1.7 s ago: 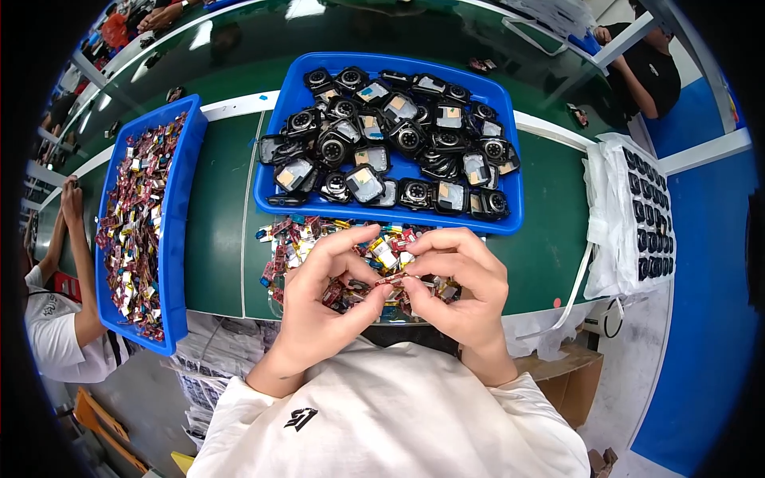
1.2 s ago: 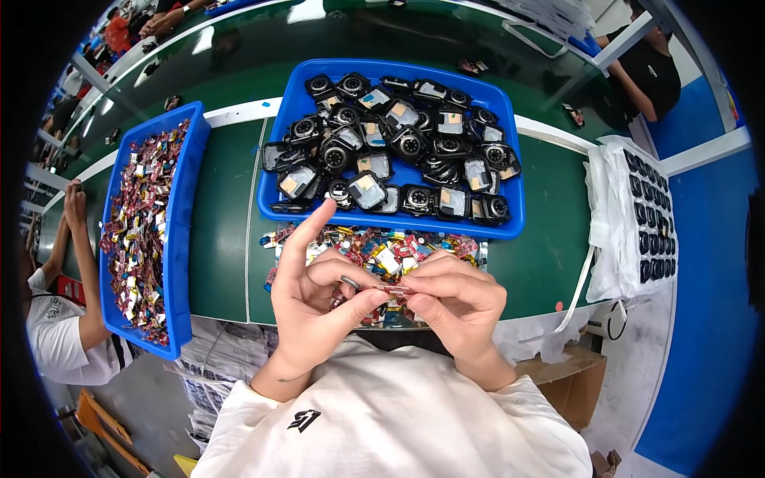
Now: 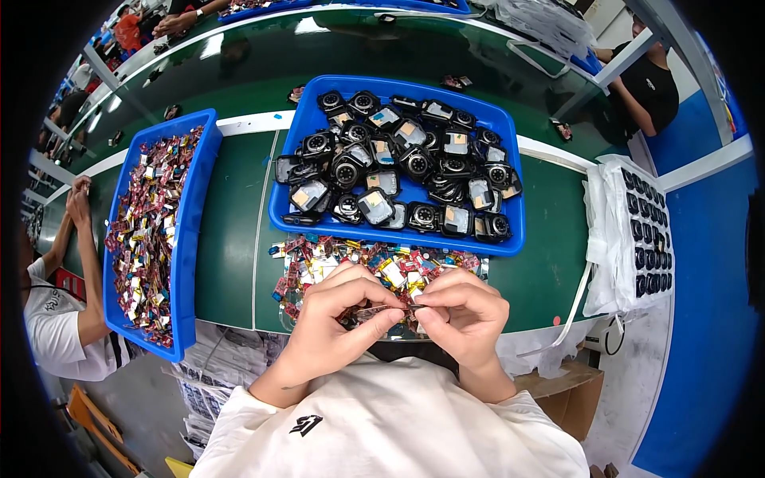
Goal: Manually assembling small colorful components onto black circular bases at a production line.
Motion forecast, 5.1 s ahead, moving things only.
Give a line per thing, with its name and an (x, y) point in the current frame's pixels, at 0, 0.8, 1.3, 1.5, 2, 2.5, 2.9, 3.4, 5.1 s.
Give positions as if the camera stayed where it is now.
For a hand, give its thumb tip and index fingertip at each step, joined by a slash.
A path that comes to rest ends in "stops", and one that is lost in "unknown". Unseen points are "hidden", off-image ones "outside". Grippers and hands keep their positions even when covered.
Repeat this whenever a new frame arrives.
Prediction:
metal tweezers: (380, 308) (399, 321) (375, 294) (378, 298) (368, 303) (363, 282) (363, 281) (390, 287) (352, 283)
red circuit board with battery: (406, 310) (418, 321) (383, 294) (381, 300) (385, 313) (395, 276) (394, 279) (409, 297) (562, 97)
black smartwatch case: hidden hidden hidden hidden (458, 253) (403, 278) (405, 279) (425, 276) (563, 107)
left hand: (395, 314)/(393, 303) (401, 322)/(404, 314) (371, 290)/(374, 282) (377, 300)/(378, 288) (390, 308)/(388, 301) (385, 279)/(381, 275) (389, 280)/(384, 274) (389, 295)/(387, 280) (365, 292)/(352, 270)
right hand: (415, 309)/(416, 295) (424, 326)/(421, 325) (412, 314)/(403, 289) (431, 277)/(418, 246) (460, 244)/(461, 200) (397, 279)/(396, 251) (399, 277)/(398, 257) (421, 272)/(436, 252) (552, 132)/(555, 118)

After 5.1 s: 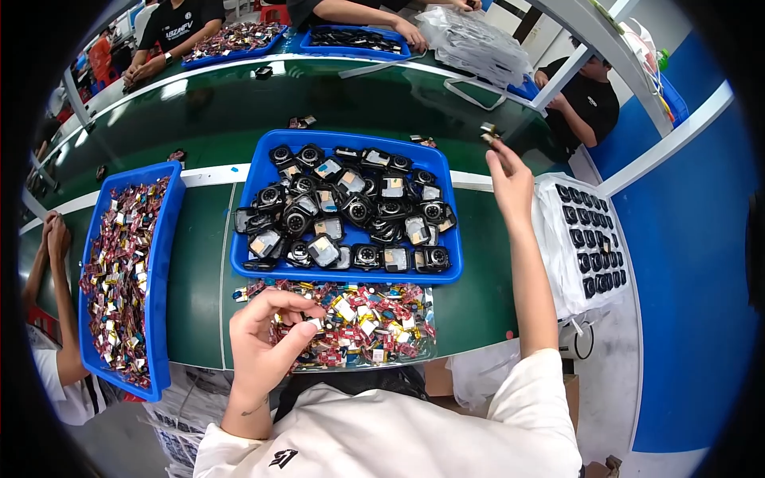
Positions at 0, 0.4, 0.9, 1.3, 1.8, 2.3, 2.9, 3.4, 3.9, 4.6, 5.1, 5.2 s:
metal tweezers: (306, 318) (307, 310) (309, 302) (330, 328) (330, 334) (336, 336) (335, 329) (329, 338) (329, 347) (314, 335) (327, 325) (327, 322)
red circuit board with battery: (488, 128) (511, 152) (479, 146) (406, 137) stops
black smartwatch case: (489, 137) (512, 158) (481, 152) (411, 143) stops
red circuit board with battery: hidden hidden hidden (355, 309) (350, 322) (359, 312) (346, 322) (358, 335) (361, 353) (341, 338) (360, 317) (358, 311)
black smartwatch case: (396, 259) (396, 259) (396, 259) (396, 259) (396, 259) (396, 259) (396, 259) (396, 259) (396, 259) (394, 257) (371, 299) (361, 302)
left hand: (318, 325)/(305, 307) (296, 308)/(291, 316) (308, 307)/(303, 298) (341, 334)/(335, 323) (340, 336)/(313, 333) (345, 333)/(348, 323) (331, 324)/(332, 314) (346, 341)/(342, 333) (354, 354)/(351, 347) (337, 341)/(333, 334) (352, 323)/(349, 316) (350, 316)/(347, 309)
right hand: (481, 162)/(484, 148) (499, 160)/(513, 157) (503, 157)/(508, 155) (373, 312)/(365, 283) (350, 326)/(354, 310) (362, 309)/(369, 304) (352, 336)/(356, 320) (365, 334)/(364, 321) (372, 349)/(382, 338) (410, 261)/(386, 244) (377, 297)/(368, 268) (365, 309)/(357, 281)

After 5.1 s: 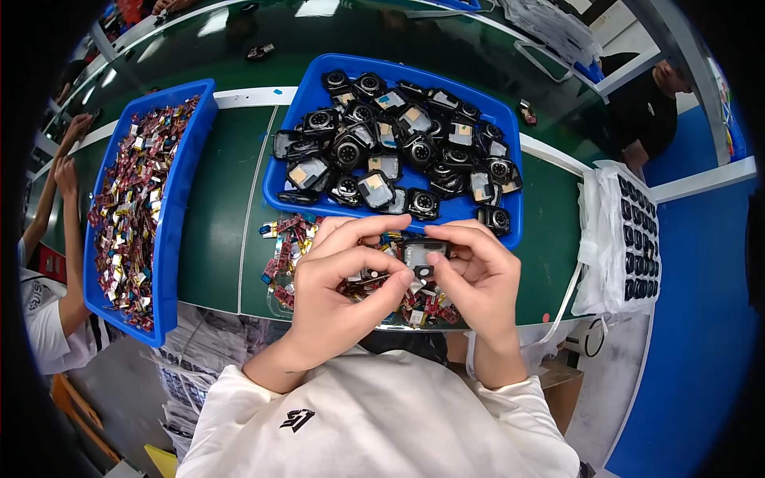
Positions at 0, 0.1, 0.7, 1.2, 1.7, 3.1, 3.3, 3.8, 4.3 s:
red circuit board with battery: (412, 275) (412, 267) (411, 265) (416, 271) (428, 282) (563, 101) (555, 119) (551, 116) (551, 108)
black smartwatch case: (424, 256) (415, 256) (415, 255) (413, 253) (441, 259) (561, 111) (553, 125) (552, 122) (555, 115)
left hand: (402, 281)/(401, 272) (401, 272)/(400, 263) (396, 263)/(397, 255) (400, 268)/(398, 254) (397, 279)/(391, 269) (376, 266)/(385, 243) (370, 275)/(376, 257) (352, 253)/(346, 254) (365, 276)/(362, 253)
right hand: (433, 254)/(430, 220) (418, 266)/(416, 232) (414, 265)/(414, 237) (419, 259)/(421, 238) (429, 253)/(439, 238) (558, 118)/(562, 110) (550, 131)/(556, 124) (556, 130)/(558, 128) (439, 274)/(442, 258)

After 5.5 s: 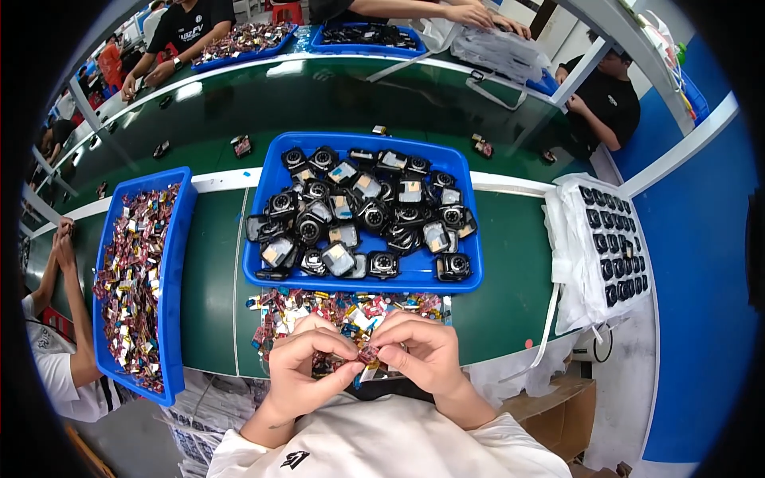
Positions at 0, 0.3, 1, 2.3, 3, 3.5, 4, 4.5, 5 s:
metal tweezers: (349, 362) (351, 366) (354, 356) (352, 345) (345, 346) (356, 347) (353, 370) (345, 356) (352, 361)
red circuit board with battery: (368, 355) (370, 360) (378, 350) (371, 340) (371, 340) (378, 347) (375, 376) (370, 358) (377, 365)
left hand: (360, 366)/(351, 353) (360, 371)/(352, 347) (365, 357)/(345, 354) (361, 350)/(362, 331) (359, 347)/(352, 341) (361, 353)/(359, 341) (369, 377)/(368, 373) (364, 359)/(361, 351) (368, 362)/(365, 357)
right hand: (377, 353)/(371, 343) (383, 358)/(385, 356) (382, 345)/(380, 340) (364, 362)/(370, 325) (371, 362)/(379, 330) (388, 341)/(390, 336) (400, 326)/(403, 318) (451, 266)/(470, 251) (452, 276)/(466, 252)

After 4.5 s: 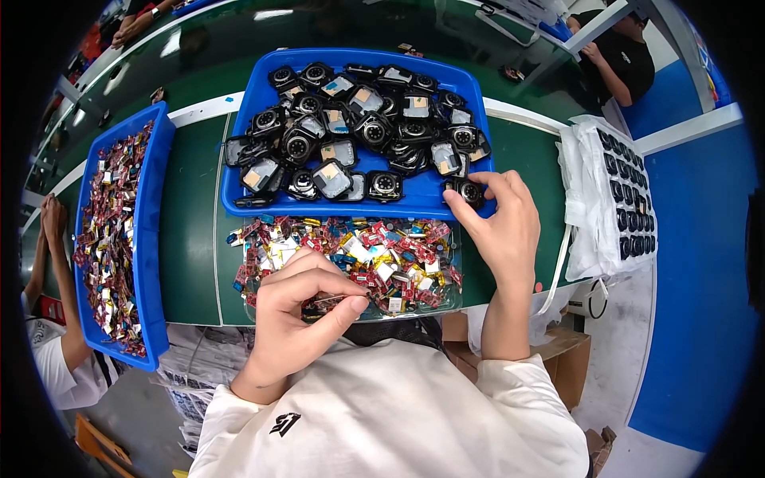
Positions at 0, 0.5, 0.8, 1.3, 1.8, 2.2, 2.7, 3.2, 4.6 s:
metal tweezers: (339, 298) (348, 304) (338, 290) (340, 275) (344, 275) (350, 271) (365, 271) (344, 289) hidden
red circuit board with battery: (368, 299) (366, 308) (362, 296) (375, 278) (381, 272) (378, 277) (380, 288) (387, 285) (504, 69)
black smartwatch case: (466, 191) (468, 198) (395, 265) (378, 268) (378, 261) (381, 259) (391, 261) (404, 272) (511, 74)
left hand: (361, 301)/(358, 291) (366, 305)/(362, 297) (371, 293)/(368, 283) (356, 271)/(355, 264) (361, 269)/(360, 261) (363, 271)/(361, 253) (359, 278)/(360, 260) (366, 286)/(352, 274) (332, 274)/(309, 211)
right hand: (460, 196)/(480, 181) (460, 207)/(476, 181) (414, 267)/(399, 229) (384, 270)/(377, 239) (385, 261)/(380, 241) (384, 260)/(386, 236) (390, 261)/(396, 237) (395, 272)/(416, 264) (526, 77)/(521, 74)

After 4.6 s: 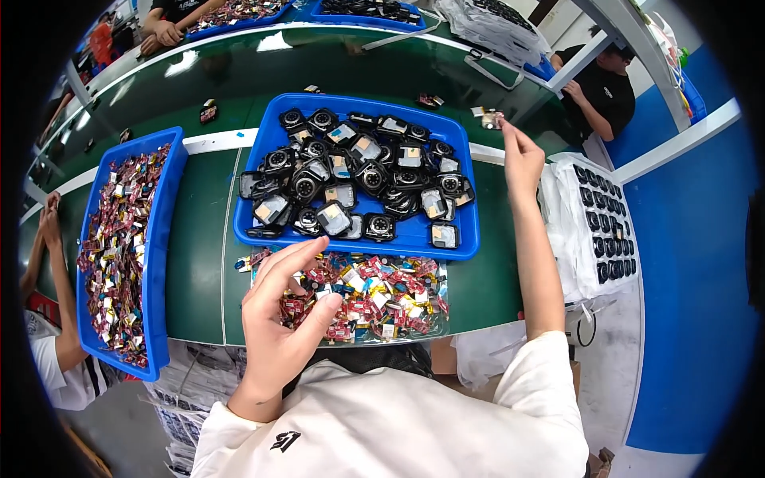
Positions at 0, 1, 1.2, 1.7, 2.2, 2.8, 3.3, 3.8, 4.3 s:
metal tweezers: hidden hidden hidden hidden hidden (356, 299) (345, 297) (354, 298) (334, 289)
red circuit board with battery: (488, 117) (501, 136) stops
black smartwatch case: (494, 122) (506, 141) stops
red circuit board with battery: hidden hidden hidden (373, 275) (379, 276) (367, 283) (371, 284) (378, 305) (353, 297)
left hand: (336, 298)/(319, 243) (355, 291)/(367, 274) (356, 291)/(369, 276) (363, 270)/(366, 266) (366, 284)/(363, 276) (362, 299)/(350, 281) (360, 297)/(355, 279) (364, 304)/(362, 296) (350, 295)/(345, 293)
right hand: (507, 123)/(503, 121) (499, 146)/(501, 138) (446, 217)/(441, 202) (379, 285)/(385, 263) (391, 277)/(391, 270) (379, 287)/(379, 274) (383, 291)/(378, 274) (381, 309)/(387, 304) (392, 298)/(395, 285)

